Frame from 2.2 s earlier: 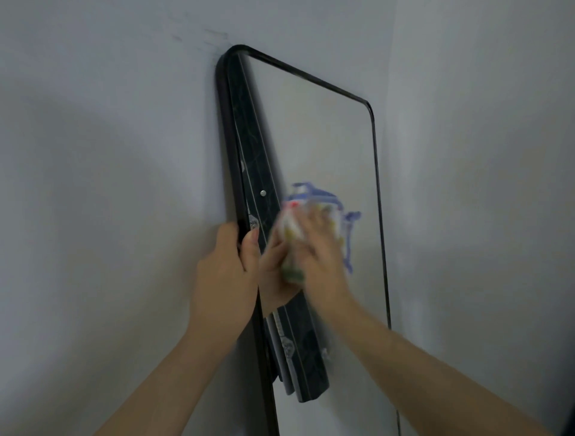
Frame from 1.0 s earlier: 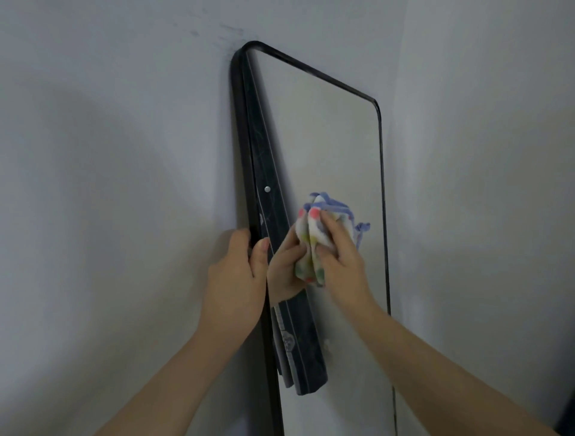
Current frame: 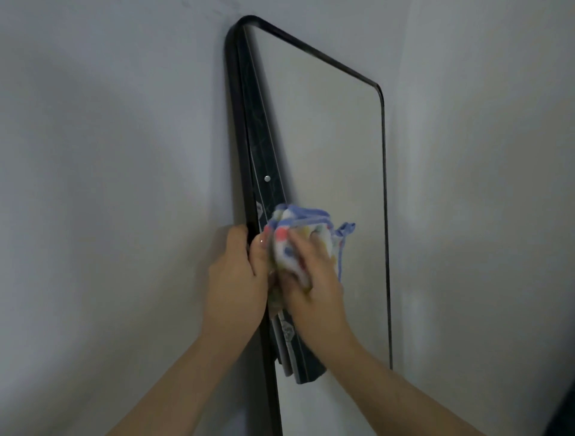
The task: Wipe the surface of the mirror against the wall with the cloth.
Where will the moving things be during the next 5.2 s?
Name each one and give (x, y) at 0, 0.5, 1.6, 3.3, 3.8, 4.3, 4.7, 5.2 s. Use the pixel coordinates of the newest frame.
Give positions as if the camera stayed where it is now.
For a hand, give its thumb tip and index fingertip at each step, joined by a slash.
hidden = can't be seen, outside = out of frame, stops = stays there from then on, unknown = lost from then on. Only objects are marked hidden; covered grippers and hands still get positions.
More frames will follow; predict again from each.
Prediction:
white polka-dot cloth with blue trim: (305, 243) (312, 251) (315, 262) (371, 296) (376, 285) (361, 245) (341, 216) (310, 249)
left hand: (260, 229)/(259, 239) (257, 229)/(258, 238) (258, 235)/(258, 244) (258, 237)/(261, 247) (257, 238)/(262, 245) (260, 239)/(263, 246) (260, 241)/(262, 245) (260, 250)/(262, 257)
right hand: (280, 264)/(278, 228) (294, 267)/(291, 245) (296, 274)/(289, 261) (366, 269)/(365, 260) (379, 253)/(378, 251) (394, 241)/(384, 219) (326, 215)/(326, 185) (293, 269)/(286, 240)

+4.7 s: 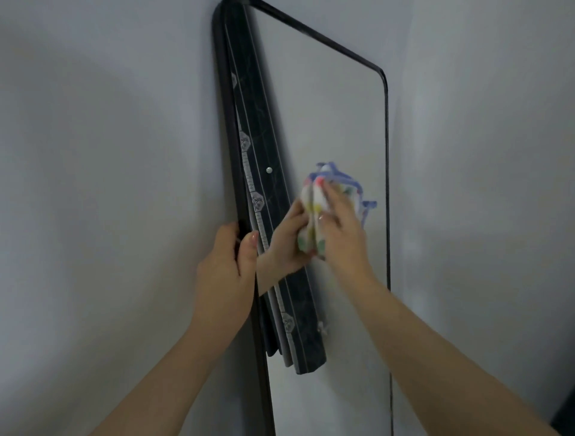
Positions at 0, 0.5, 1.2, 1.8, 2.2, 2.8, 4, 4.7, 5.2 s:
white polka-dot cloth with blue trim: (337, 206) (303, 239) (294, 243) (299, 258) (299, 262) (307, 268) (320, 269) (334, 265) (294, 280)
left hand: (250, 230)/(253, 235) (250, 239)/(252, 246) (256, 258)/(256, 257) (255, 258)/(252, 260) (256, 257)/(252, 265) (255, 256)/(251, 263) (259, 265)/(252, 274) (254, 268)/(257, 271) (254, 266)/(259, 274)
right hand: (322, 204)/(322, 173) (286, 259)/(279, 230) (275, 267)/(272, 232) (282, 276)/(279, 252) (283, 274)/(281, 252) (289, 274)/(289, 261) (299, 272)/(303, 249) (317, 265)/(320, 232) (278, 313)/(265, 272)

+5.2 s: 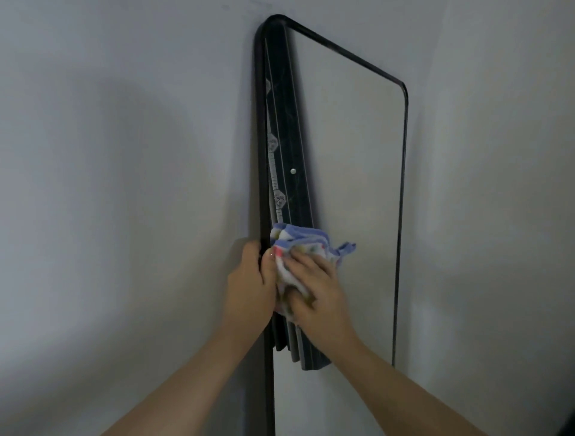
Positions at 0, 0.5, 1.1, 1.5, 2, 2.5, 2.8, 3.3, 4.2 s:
white polka-dot cloth with blue trim: (304, 261) (337, 258) (329, 258) (359, 241) (378, 289) (366, 277) (358, 268) (363, 269) (316, 266)
left hand: (270, 244)/(274, 252) (268, 247)/(269, 257) (269, 249)/(262, 253) (270, 252)/(267, 255) (268, 252)/(263, 249) (268, 251)/(265, 251) (270, 252)/(266, 256) (270, 254)/(268, 261) (270, 258)/(266, 271)
right hand: (287, 287)/(279, 252) (321, 268)/(312, 240) (318, 259)/(323, 234) (351, 230)/(361, 207) (385, 263)/(378, 259) unknown

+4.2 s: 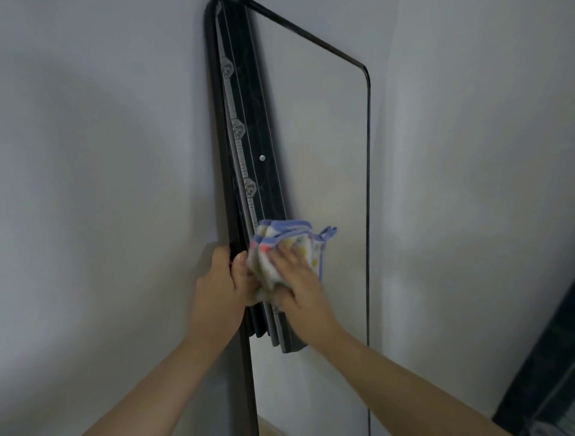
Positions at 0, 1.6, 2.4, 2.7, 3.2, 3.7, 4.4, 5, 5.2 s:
white polka-dot cloth with blue trim: (289, 253) (312, 281) (292, 277) (293, 277) (310, 276) (287, 286) (288, 276) (286, 286) (292, 290)
left hand: (242, 249)/(238, 263) (244, 272)/(239, 285) (245, 272)/(243, 292) (245, 272)/(244, 290) (243, 272)/(240, 287) (242, 270)/(243, 290) stops
right hand: (280, 279)/(269, 242) (297, 287)/(301, 253) (258, 302)/(264, 256) (268, 304)/(281, 262) (293, 273)/(304, 244) (254, 318)/(271, 267) (267, 299)/(272, 256) (263, 303)/(264, 270) (256, 307)/(267, 269)

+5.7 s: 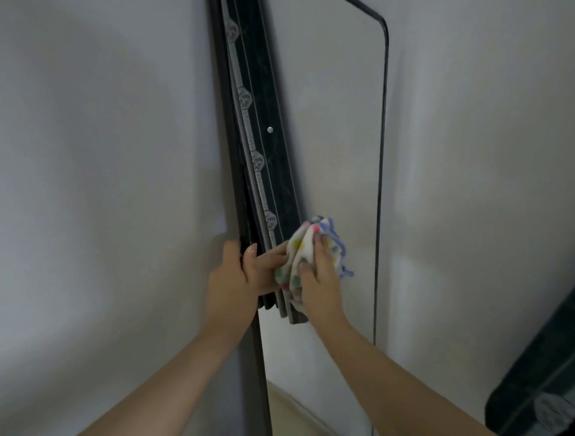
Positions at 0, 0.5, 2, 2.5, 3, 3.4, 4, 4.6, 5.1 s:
white polka-dot cloth with blue trim: (316, 258) (291, 261) hidden (341, 244) (364, 239) (370, 248) (343, 257) (297, 262) (308, 244)
left hand: (251, 243)/(250, 258) (252, 252)/(252, 267) (251, 257)/(250, 260) (252, 257)/(254, 258) (252, 257)/(258, 261) (253, 258)/(261, 264) (250, 257)/(254, 257) (251, 257)/(252, 265) (253, 258)/(253, 268)
right hand: (300, 255)/(314, 230) (271, 276)/(276, 234) unknown

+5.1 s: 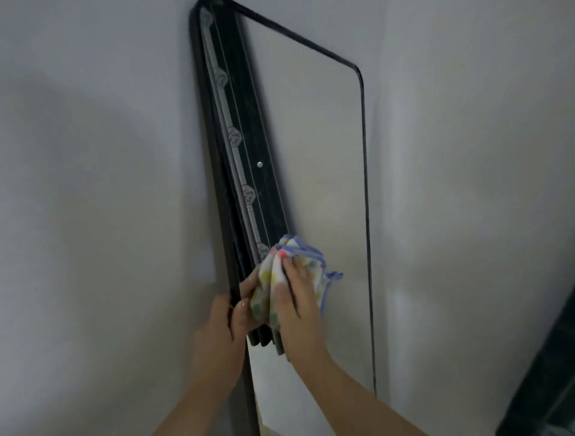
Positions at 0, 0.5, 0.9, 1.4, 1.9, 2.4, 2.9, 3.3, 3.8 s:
white polka-dot cloth with blue trim: (296, 279) (285, 311) (282, 350) (282, 346) (289, 353) (290, 351) (318, 346) (325, 380) (340, 378)
left hand: (241, 297)/(241, 307) (246, 319)/(245, 338) (245, 319)/(244, 328) (251, 340)/(250, 348) (252, 344)/(247, 360) (250, 342)/(249, 351) (249, 344)/(250, 347) (249, 345)/(248, 345) (251, 347)/(252, 352)
right hand: (277, 279)/(277, 255) (259, 328)/(265, 306) (258, 377)/(257, 356) (263, 369)/(264, 350) (265, 369)/(264, 350) (284, 339)/(291, 321) (333, 305)/(319, 315) (339, 340)/(321, 349) (341, 341)/(333, 351)

